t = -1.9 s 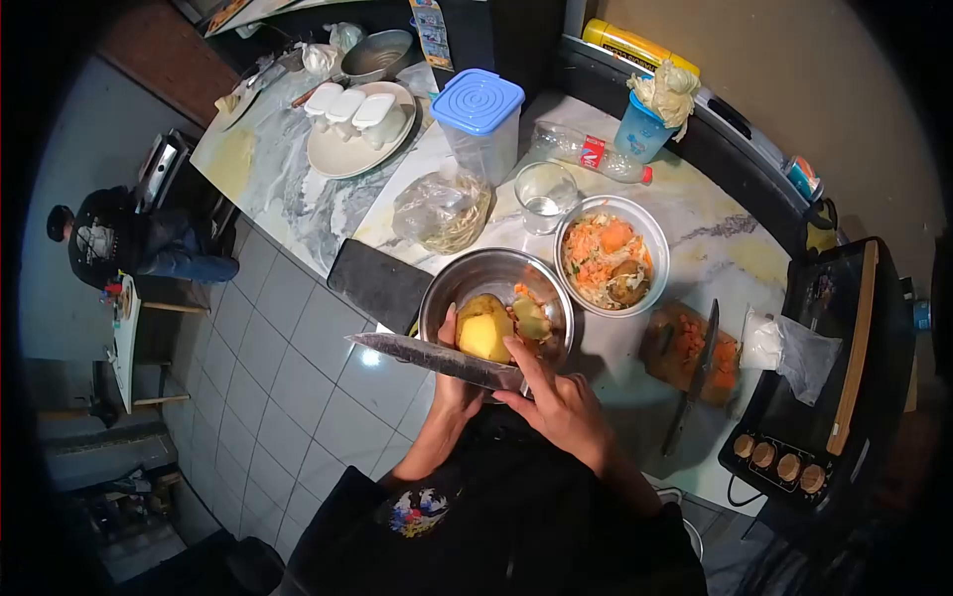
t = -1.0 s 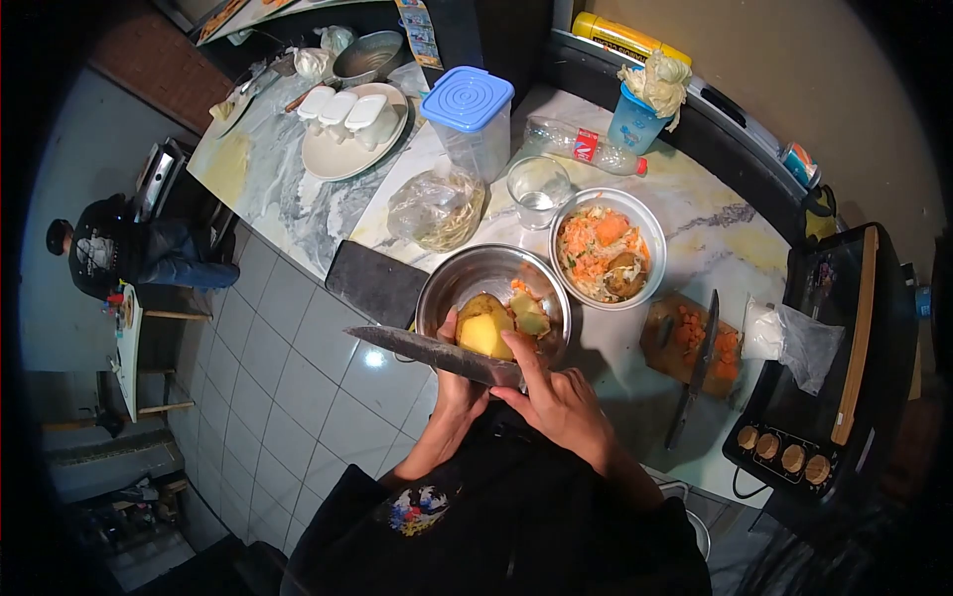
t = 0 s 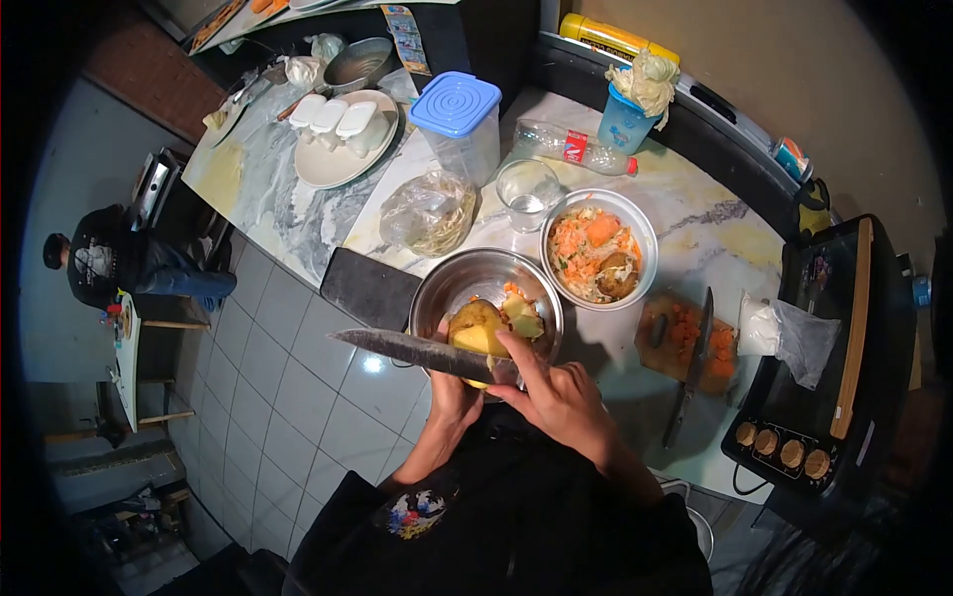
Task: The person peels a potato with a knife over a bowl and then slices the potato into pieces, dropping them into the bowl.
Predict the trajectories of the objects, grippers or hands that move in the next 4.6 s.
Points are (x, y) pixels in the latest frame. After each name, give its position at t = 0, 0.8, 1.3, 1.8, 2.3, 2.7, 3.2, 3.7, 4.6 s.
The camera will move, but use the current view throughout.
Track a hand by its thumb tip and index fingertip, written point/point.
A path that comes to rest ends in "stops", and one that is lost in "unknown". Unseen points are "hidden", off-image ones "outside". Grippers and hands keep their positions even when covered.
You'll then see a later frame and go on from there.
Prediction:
large kitchen knife: (444, 358) (447, 356) (449, 353) (451, 345) (456, 347) (457, 344) (458, 348) (457, 336) (457, 353)
partly peeled potato: (478, 337) (484, 341) (487, 345) (485, 356) (485, 357) (488, 361) (487, 368) (485, 371) (483, 360)
left hand: (436, 324)/(475, 311) (444, 321)/(481, 313) (450, 323)/(485, 315) (450, 329)/(484, 318) (447, 331)/(482, 319) (451, 330)/(488, 322) (451, 333)/(486, 322) (445, 331)/(488, 326) (460, 327)/(486, 326)
right hand: (495, 391)/(503, 332) (497, 390)/(507, 329) (499, 388)/(514, 325) (500, 381)/(516, 317) (505, 382)/(521, 318) (510, 384)/(522, 319) (512, 386)/(520, 322) (512, 376)/(514, 319) (507, 388)/(510, 320)

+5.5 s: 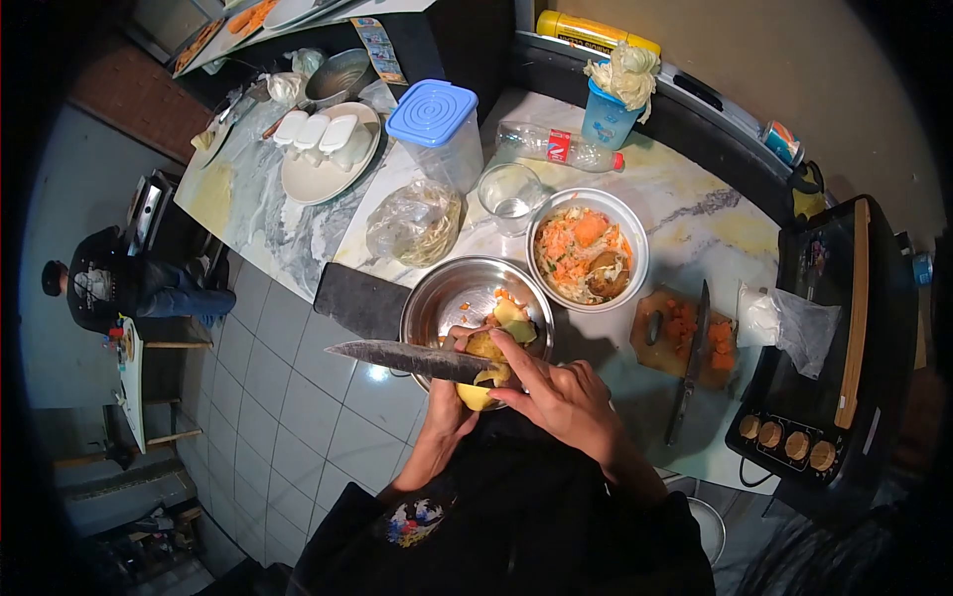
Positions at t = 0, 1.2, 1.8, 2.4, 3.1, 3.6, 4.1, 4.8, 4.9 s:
large kitchen knife: (444, 364) (442, 348) (432, 358) (448, 352) (449, 369) (440, 360) (444, 348) (448, 346) (453, 346)
partly peeled potato: (479, 372) (482, 382) (466, 358) (478, 369) (481, 370) (483, 372) (485, 376) (480, 380) (476, 376)
left hand: (454, 341)/(478, 337) (453, 353)/(474, 332) (426, 345)/(462, 318) (453, 346)/(480, 327) (452, 341)/(487, 328) (451, 342)/(482, 331) (459, 350)/(481, 327) (455, 348)/(478, 330) (451, 348)/(478, 330)

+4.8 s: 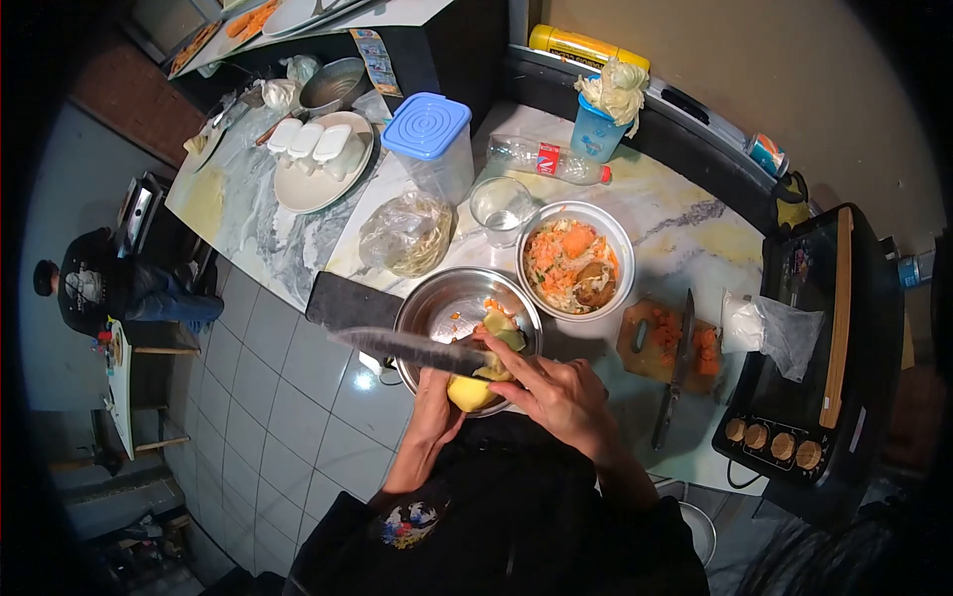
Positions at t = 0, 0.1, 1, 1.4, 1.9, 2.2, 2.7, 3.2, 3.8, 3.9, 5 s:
large kitchen knife: (442, 355) (447, 354) (436, 382) (438, 382) (467, 317) (457, 316) (480, 333) (490, 338) (494, 304) (496, 308) (549, 311)
partly peeled potato: (472, 387) (467, 384) (461, 372) (462, 371) (435, 349) (444, 350) (455, 359) (475, 357) (468, 360) (471, 362) (507, 353)
left hand: (447, 356)/(469, 339) (443, 356)/(469, 339) (425, 355)/(452, 347) (426, 353)/(457, 343) (396, 332)/(439, 318) (405, 333)/(444, 318) (420, 333)/(443, 323) (449, 335)/(463, 325) (443, 348)/(452, 319) (451, 357)/(453, 319) (466, 350)/(461, 313)
right hand: (494, 390)/(493, 335) (498, 390)/(495, 335) (489, 408)/(485, 344) (491, 407)/(487, 346) (497, 362)/(499, 342) (498, 367)/(500, 344) (513, 378)/(519, 362) (480, 387)/(504, 345) (484, 394)/(498, 339) (484, 396)/(491, 342) (535, 368)/(528, 333)

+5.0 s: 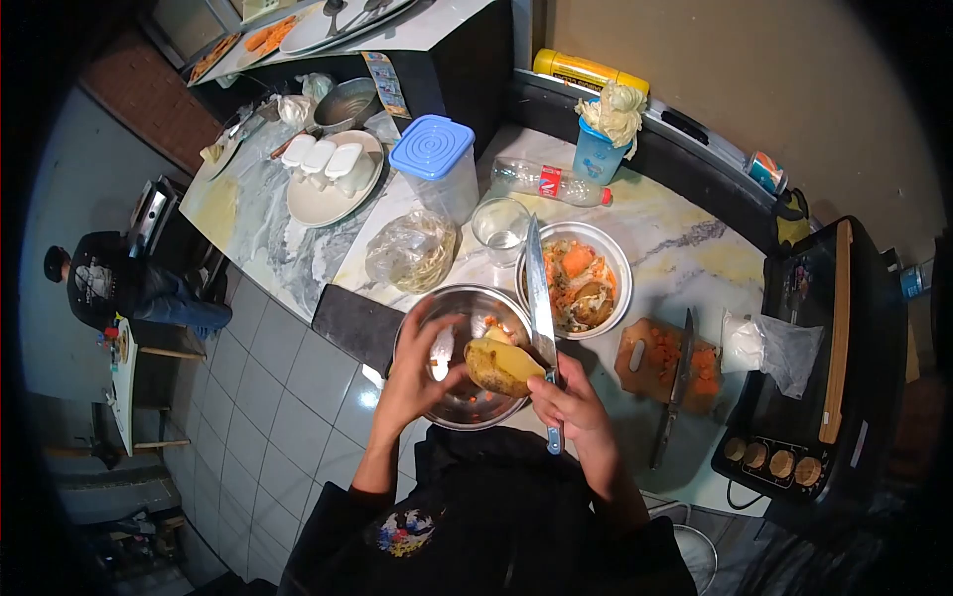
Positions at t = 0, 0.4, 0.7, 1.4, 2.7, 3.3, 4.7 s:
large kitchen knife: (543, 326) (534, 325) (523, 323) (498, 345) (459, 355) (479, 334) (443, 404)
partly peeled potato: (502, 367) (494, 368) (484, 377) (460, 348) (480, 360) (480, 367) (473, 368)
left hand: (464, 363)/(459, 327) (455, 315)/(481, 326) (480, 381)/(500, 347) (460, 337)/(459, 320) (430, 342)/(462, 326) (447, 342)/(496, 336) (453, 339)/(481, 335)
right hand: (528, 381)/(523, 348) (521, 372)/(512, 349) (509, 368)/(504, 347) (517, 392)/(528, 373) (492, 400)/(513, 341) (514, 381)/(510, 336) (493, 426)/(485, 366)

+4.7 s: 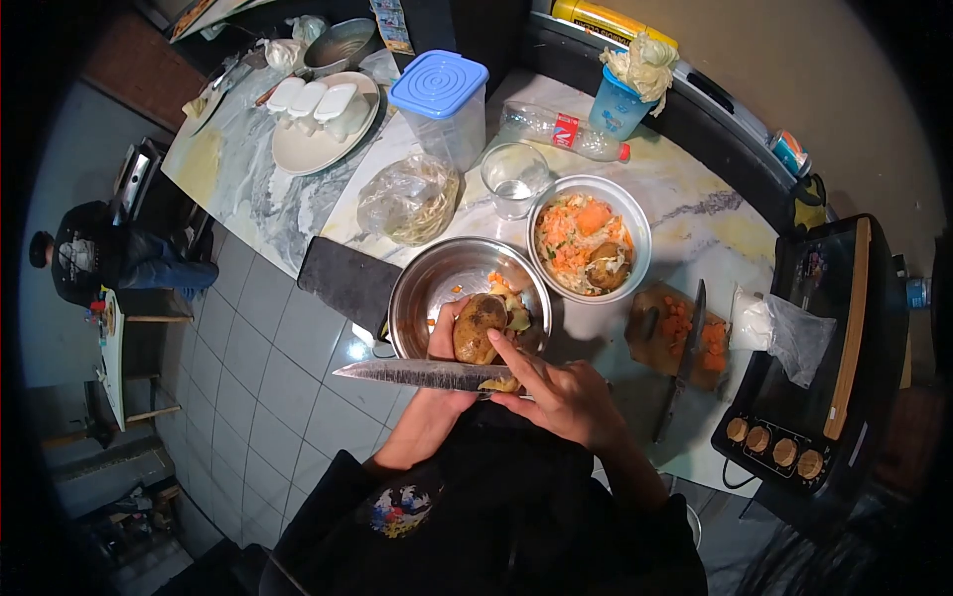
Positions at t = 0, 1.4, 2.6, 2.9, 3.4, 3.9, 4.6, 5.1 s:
large kitchen knife: (447, 375) (428, 361) (436, 359) (434, 362) (433, 355) (427, 341) (426, 333) (426, 333)
left hand: (457, 300)/(489, 297) (446, 310)/(476, 290) (430, 304)/(460, 286) (441, 308)/(472, 290) (449, 313)/(474, 293) (450, 315)/(470, 295) (455, 318)/(469, 294) (442, 321)/(459, 296)
right hand: (501, 399)/(496, 334) (486, 401)/(491, 334) (497, 398)/(503, 322) (486, 403)/(504, 328) (482, 397)/(505, 317) (480, 381)/(500, 305) (475, 375)/(482, 303) (486, 375)/(481, 302)

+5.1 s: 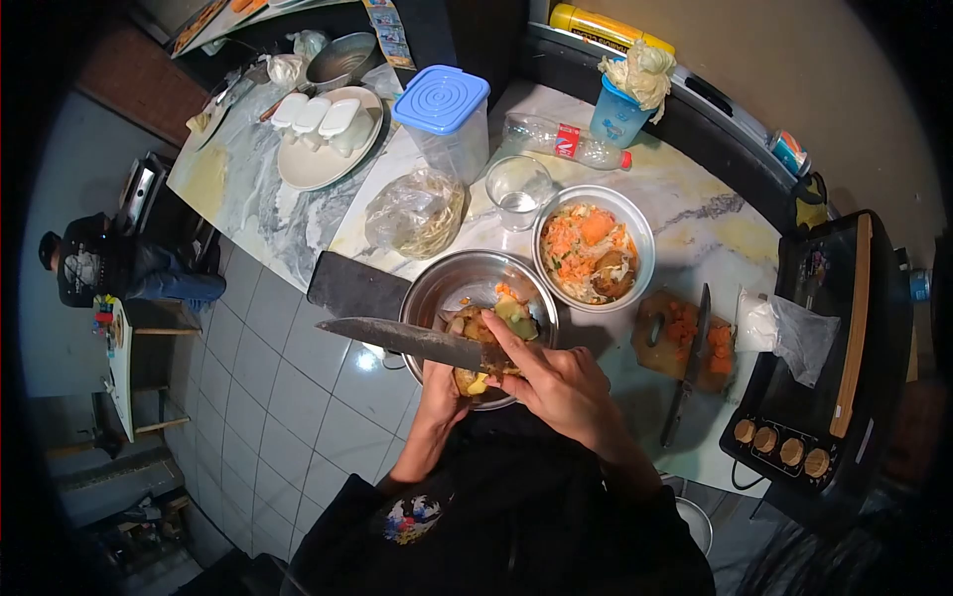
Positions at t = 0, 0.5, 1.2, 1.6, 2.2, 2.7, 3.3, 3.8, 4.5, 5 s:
large kitchen knife: (436, 346) (441, 347) (438, 345) (453, 312) (481, 296) (489, 275) (521, 261) (533, 271) (524, 290) (522, 286)
partly peeled potato: (476, 358) (478, 346) (477, 357) (483, 370) (432, 340) (442, 344) (492, 338) (492, 344) (490, 347) (498, 351)
left hand: (451, 333)/(467, 308) (451, 325)/(468, 303) (460, 338)/(477, 315) (466, 340)/(488, 322) (409, 331)/(441, 309) (413, 325)/(454, 311) (460, 317)/(493, 324) (309, 306)/(350, 240) (370, 288)/(388, 253) (479, 351)/(485, 317)
right hand: (495, 385)/(489, 314) (500, 383)/(498, 316) (503, 381)/(494, 313) (515, 357)/(503, 299) (526, 349)/(530, 291) (510, 343)/(527, 292) (473, 384)/(506, 285) (472, 386)/(514, 297) (468, 390)/(515, 298) (487, 394)/(515, 294)

